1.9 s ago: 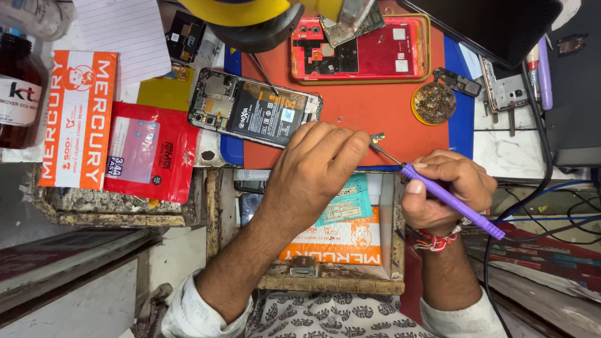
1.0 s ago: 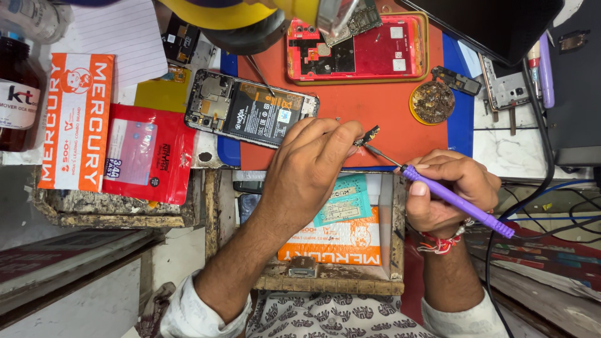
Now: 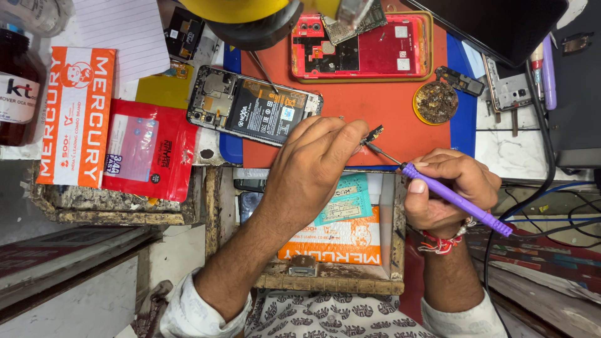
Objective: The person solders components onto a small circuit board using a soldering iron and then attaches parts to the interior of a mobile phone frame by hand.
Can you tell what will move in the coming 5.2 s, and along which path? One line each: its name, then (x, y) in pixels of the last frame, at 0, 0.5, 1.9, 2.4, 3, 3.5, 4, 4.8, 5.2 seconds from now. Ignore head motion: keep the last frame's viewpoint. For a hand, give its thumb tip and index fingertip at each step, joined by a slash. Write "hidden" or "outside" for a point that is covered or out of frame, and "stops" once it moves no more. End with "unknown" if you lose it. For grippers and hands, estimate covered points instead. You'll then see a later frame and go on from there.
purple soldering iron: (439, 190) (440, 190) (441, 189) (442, 190) (442, 189) (452, 190) (442, 189) stops
right hand: (418, 172)/(427, 166) (417, 172)/(428, 168) (419, 169)/(427, 167) (418, 170)/(427, 168) (418, 169)/(428, 167) (434, 177)/(440, 169) (420, 173)/(430, 169) stops

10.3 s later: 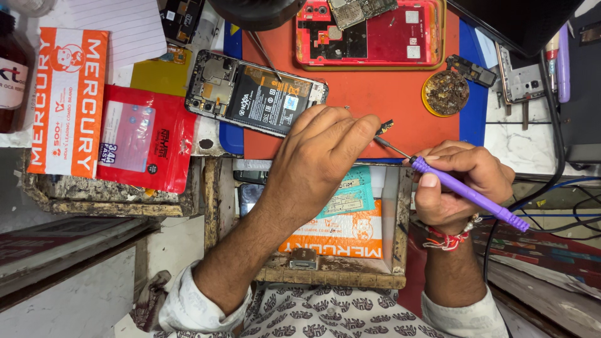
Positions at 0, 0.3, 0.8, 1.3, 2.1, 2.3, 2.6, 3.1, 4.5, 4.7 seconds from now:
left hand: (359, 147)/(372, 120) (360, 147)/(372, 120) (360, 147)/(372, 120) (359, 147)/(372, 120) (364, 140)/(364, 119) (361, 144)/(361, 133) stops

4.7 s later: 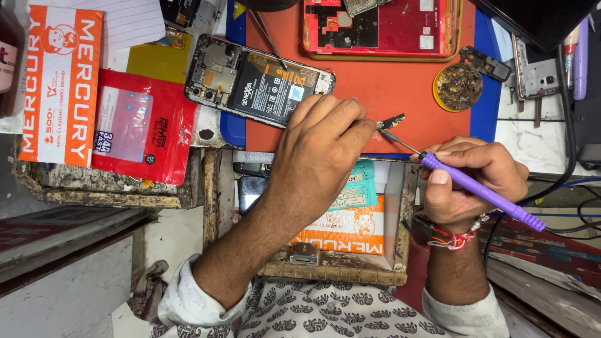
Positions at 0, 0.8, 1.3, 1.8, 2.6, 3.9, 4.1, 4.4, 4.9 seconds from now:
purple soldering iron: (464, 179) (463, 179) (524, 162) (556, 131) (498, 148) (474, 139) (472, 138) (472, 137) (478, 138)
left hand: (362, 140)/(370, 123) (362, 139)/(370, 125) (361, 140)/(369, 127) (360, 141)/(371, 124) (364, 124)/(363, 106) (374, 139)/(371, 126) stops
right hand: (439, 161)/(450, 157) (439, 163)/(450, 157) (512, 150)/(527, 134) (533, 109)/(541, 107) (474, 133)/(479, 122) (448, 121)/(447, 111) (444, 121)/(445, 110) (445, 121)/(445, 110) (460, 127)/(458, 120)

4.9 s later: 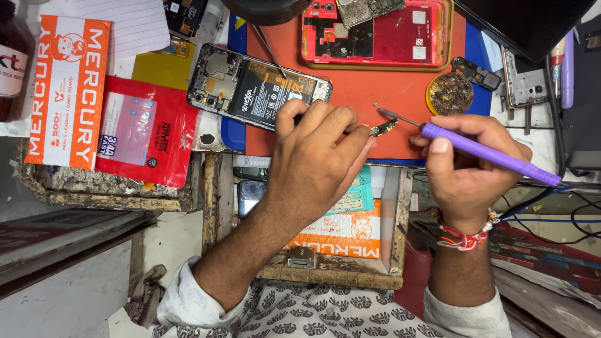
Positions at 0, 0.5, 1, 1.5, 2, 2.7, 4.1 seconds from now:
purple soldering iron: (467, 145) (568, 155) (466, 190) (452, 188) (450, 187) stops
right hand: (449, 133)/(448, 127) (590, 154)/(534, 163) (448, 178)/(461, 163) (427, 168)/(439, 160) (424, 167)/(436, 159) stops

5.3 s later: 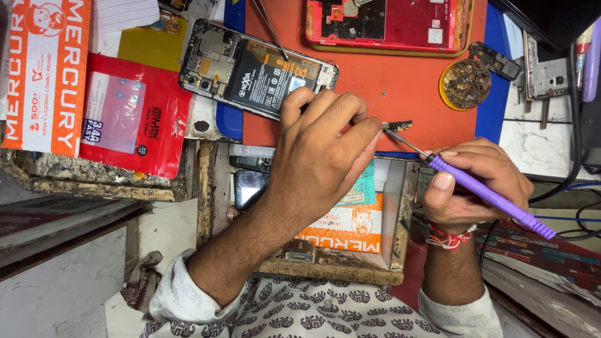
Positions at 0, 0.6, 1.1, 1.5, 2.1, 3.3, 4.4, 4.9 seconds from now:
purple soldering iron: (470, 183) (472, 183) (456, 230) (480, 201) (458, 193) stops
right hand: (442, 163)/(454, 152) (444, 164)/(456, 152) (430, 212)/(439, 207) (464, 192)/(486, 173) (440, 171)/(449, 164) stops

